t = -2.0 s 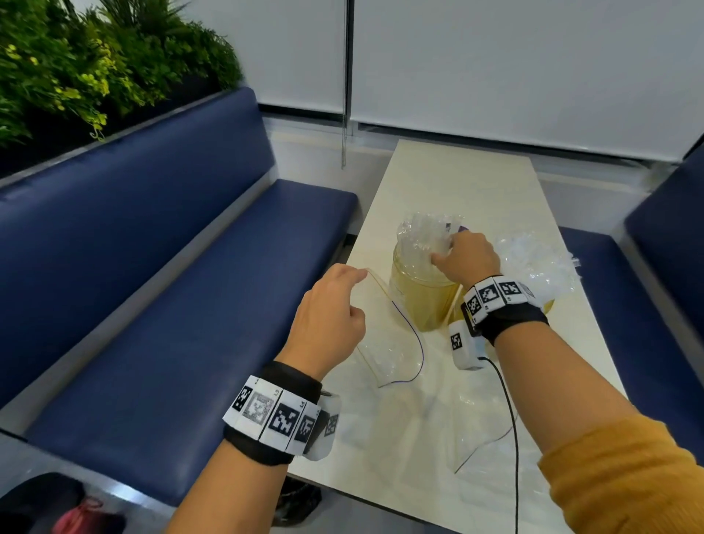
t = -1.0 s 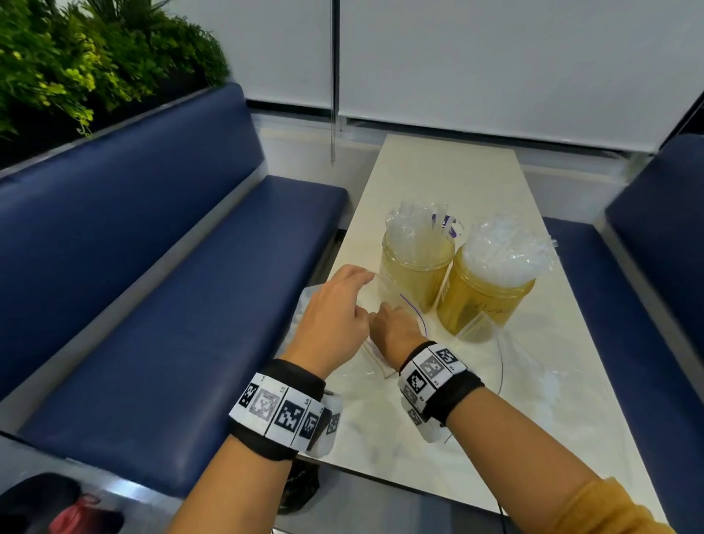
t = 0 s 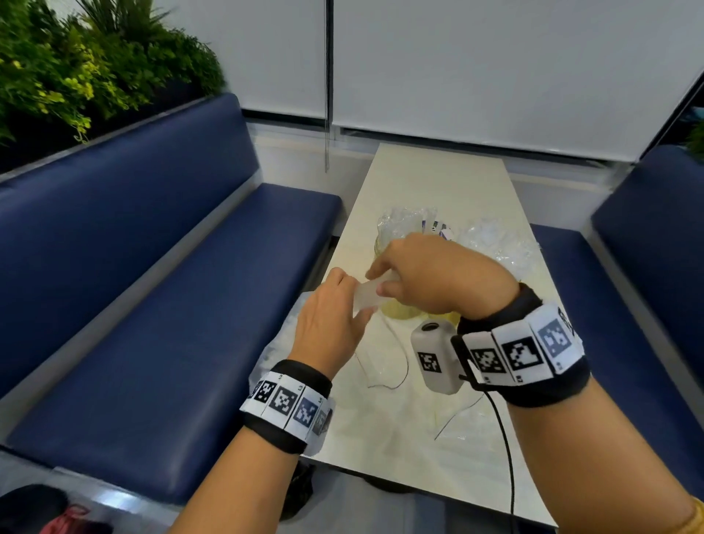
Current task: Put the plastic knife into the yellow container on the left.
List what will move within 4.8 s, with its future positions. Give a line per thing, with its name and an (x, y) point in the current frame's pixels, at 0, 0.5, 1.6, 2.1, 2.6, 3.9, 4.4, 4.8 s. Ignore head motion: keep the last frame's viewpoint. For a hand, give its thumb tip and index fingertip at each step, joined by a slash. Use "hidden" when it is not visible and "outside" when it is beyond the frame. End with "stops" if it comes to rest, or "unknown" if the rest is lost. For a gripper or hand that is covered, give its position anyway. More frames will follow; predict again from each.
clear plastic zip bag: (347, 341) (353, 340) (355, 324) (363, 320) (339, 334) (345, 353) (326, 329) (340, 323)
bunch of wrapped clear plastic knives: (370, 293) (356, 269) (408, 232) hidden hidden hidden hidden hidden
bunch of wrapped clear plastic knives: hidden hidden hidden hidden hidden (359, 281) (435, 179) (422, 232)
left hand: (377, 306)/(360, 292) (365, 290)/(353, 287) (349, 297)/(355, 260) (344, 292)/(360, 256) (361, 315)/(382, 280) (364, 286)/(361, 279) (334, 305)/(348, 269) (336, 301)/(348, 259)
right hand: (374, 282)/(364, 272) (349, 220)/(360, 239) (405, 211)/(425, 222) (396, 232)/(411, 256) (376, 339)/(379, 330) (336, 238)/(360, 247) (457, 96)/(474, 103) (418, 190)/(434, 196)

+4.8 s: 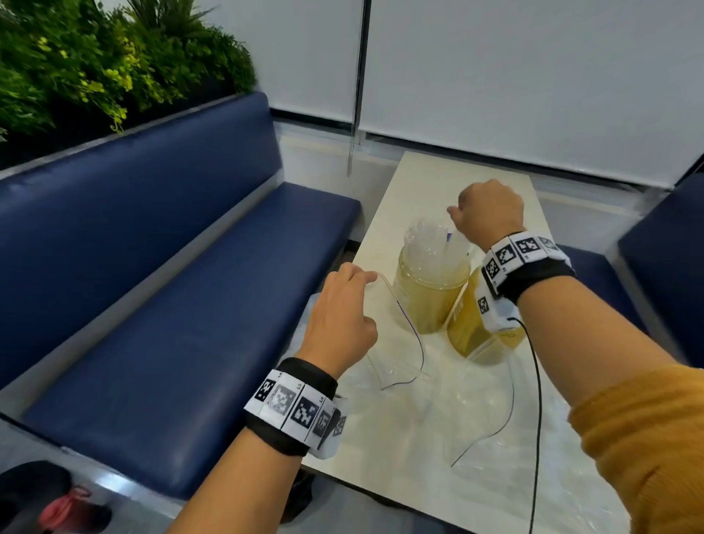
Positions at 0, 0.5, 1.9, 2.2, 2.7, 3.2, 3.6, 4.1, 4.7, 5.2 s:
clear plastic zip bag: (363, 336) (380, 333) (380, 359) (348, 352) (357, 375) (363, 377) (343, 344) (345, 336) (356, 336) (360, 331)
bunch of wrapped clear plastic knives: hidden hidden hidden (401, 316) (410, 302) (381, 299) (449, 206) (447, 209) (447, 244) hidden
left hand: (361, 313)/(376, 271) (362, 314)/(388, 260) (409, 356)/(401, 285) (429, 350)/(404, 298) (405, 317)/(393, 317) (396, 301)/(395, 306) (382, 318)/(371, 298) (377, 309)/(376, 283) (383, 301)/(385, 283) (364, 319)/(388, 279)
right hand: (450, 205)/(466, 212) (441, 219)/(464, 220) (398, 328)/(410, 323) (405, 310)/(415, 297) (399, 218)/(422, 264) (361, 269)/(379, 279) (476, 127)/(484, 150) (460, 150)/(470, 158) (433, 203)/(454, 212) (431, 222)/(445, 222)

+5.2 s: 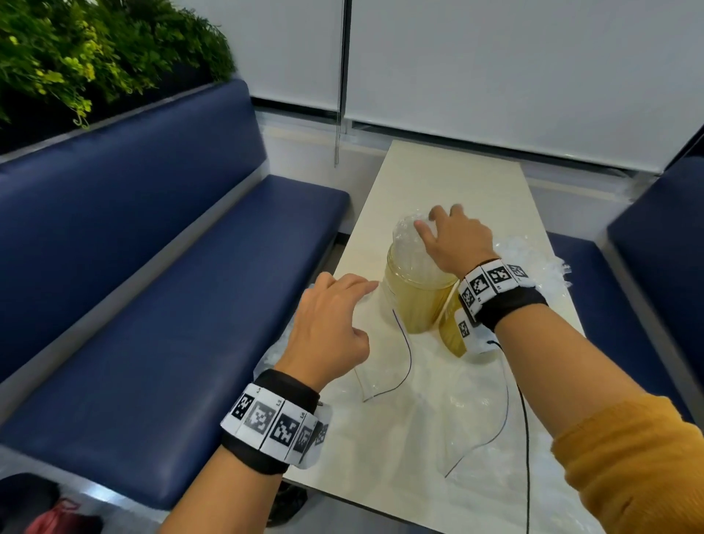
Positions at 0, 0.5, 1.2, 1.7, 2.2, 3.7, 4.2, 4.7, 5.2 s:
clear plastic zip bag: (347, 341) (347, 340) (351, 366) (323, 350) (341, 367) (340, 337) (351, 338) (356, 338) (353, 349)
bunch of wrapped clear plastic knives: hidden hidden hidden (381, 322) (387, 306) (418, 249) hidden hidden hidden
left hand: (350, 328)/(375, 284) (359, 331)/(387, 277) (369, 358)/(389, 304) (397, 340)/(384, 299) (395, 318)/(384, 318) (368, 311)/(373, 278) (354, 326)/(379, 270) (370, 346)/(399, 283) (369, 355)/(385, 290)
right hand: (421, 220)/(436, 218) (371, 334)/(373, 329) (378, 356)/(387, 358) (375, 309)/(389, 309) (378, 238)/(402, 267) (415, 214)/(424, 235) (416, 225)/(425, 245) (378, 356)/(374, 339) (365, 344)/(384, 339)

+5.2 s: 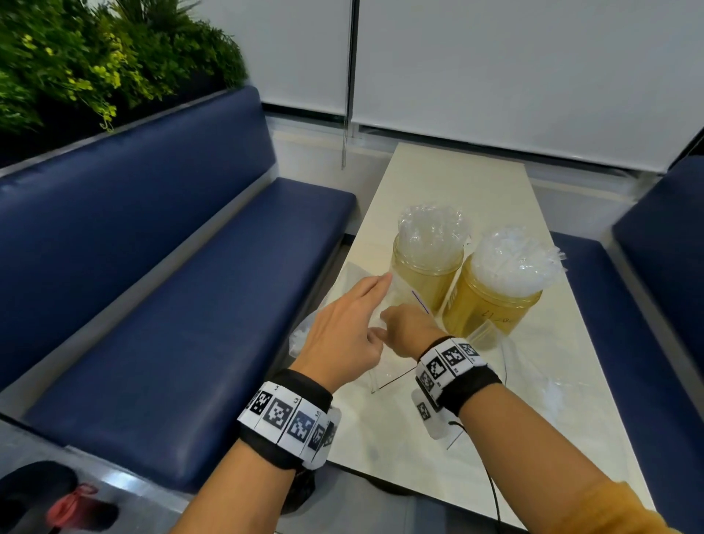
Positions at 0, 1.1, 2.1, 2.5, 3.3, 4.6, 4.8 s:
clear plastic zip bag: (361, 325) (334, 333) (350, 329) (347, 329) (362, 319) (352, 356) (355, 351)
bunch of wrapped clear plastic knives: hidden (417, 235) (437, 219) (425, 239) hidden hidden hidden
left hand: (375, 331)/(391, 271) (386, 310)/(373, 284) (385, 297)/(385, 271) (378, 302)/(387, 273) (374, 319)/(401, 266) (374, 293)/(379, 293) (389, 298)/(379, 295)
right hand: (372, 327)/(390, 324) (419, 144)/(445, 171) (420, 174)/(443, 189) (414, 220)/(423, 223) (379, 334)/(379, 322) (355, 234)/(381, 259) (363, 234)/(390, 260)

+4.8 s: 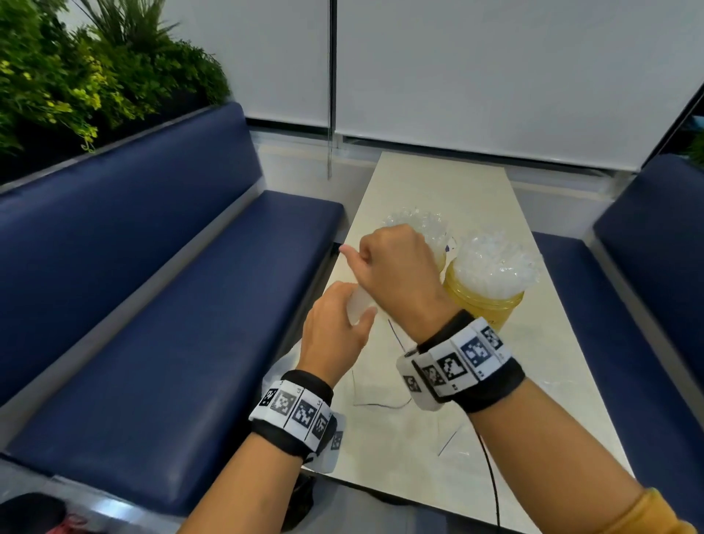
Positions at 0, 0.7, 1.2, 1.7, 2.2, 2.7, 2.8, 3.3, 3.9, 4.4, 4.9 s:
clear plastic zip bag: (341, 361) (340, 329) (341, 328) (346, 326) (352, 314) (383, 314) (383, 315) (338, 317) (342, 322) (367, 330) (332, 329)
bunch of wrapped clear plastic knives: (359, 302) (423, 208) (413, 188) (403, 243) hidden hidden hidden hidden hidden hidden hidden
bunch of wrapped clear plastic knives: hidden hidden hidden hidden hidden hidden hidden (383, 305) (352, 260) (346, 256) (413, 179)
left hand: (372, 306)/(363, 304) (366, 307)/(363, 272) (366, 302)/(363, 268) (366, 303)/(373, 269) (363, 316)/(378, 257) (372, 339)/(399, 270) (370, 341)/(398, 273) (366, 309)/(365, 261) (383, 252)/(363, 290) (367, 254)/(366, 285) (384, 297)/(362, 269)
right hand: (342, 245)/(370, 270) (407, 154)/(434, 165) (394, 142)/(422, 147) (390, 213)/(403, 225) (397, 235)/(411, 251) (374, 339)/(374, 331) (373, 343)/(374, 343) (380, 314)/(405, 315) (359, 289)/(371, 305) (353, 248)/(366, 233) (401, 127)/(401, 159)

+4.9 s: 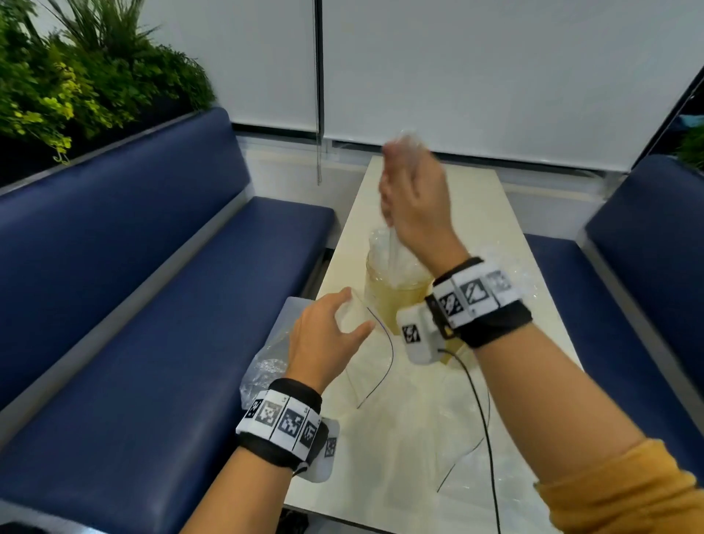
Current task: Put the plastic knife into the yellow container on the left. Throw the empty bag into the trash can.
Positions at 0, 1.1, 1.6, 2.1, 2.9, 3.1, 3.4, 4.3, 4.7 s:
clear plastic zip bag: (319, 355) (336, 366) (337, 365) (337, 365) (329, 369) (328, 373) (328, 361) (489, 353) (576, 403)
bunch of wrapped clear plastic knives: (400, 198) (399, 214) (399, 231) hidden hidden hidden hidden hidden hidden
left hand: (374, 320)/(350, 289) (395, 349)/(388, 314) (394, 347)/(388, 314) (398, 347)/(391, 316) (388, 352)/(383, 320) (375, 364)/(381, 321) (360, 351)/(360, 299) (400, 312)/(373, 311) (472, 369)/(458, 310)
right hand: (386, 143)/(387, 177) (387, 203)/(385, 210) (392, 203)/(395, 210) (384, 229)/(386, 213) (405, 219)/(412, 214) (371, 235)/(373, 217) (388, 236)/(393, 253) (595, 352)/(565, 354) outside/(696, 439)

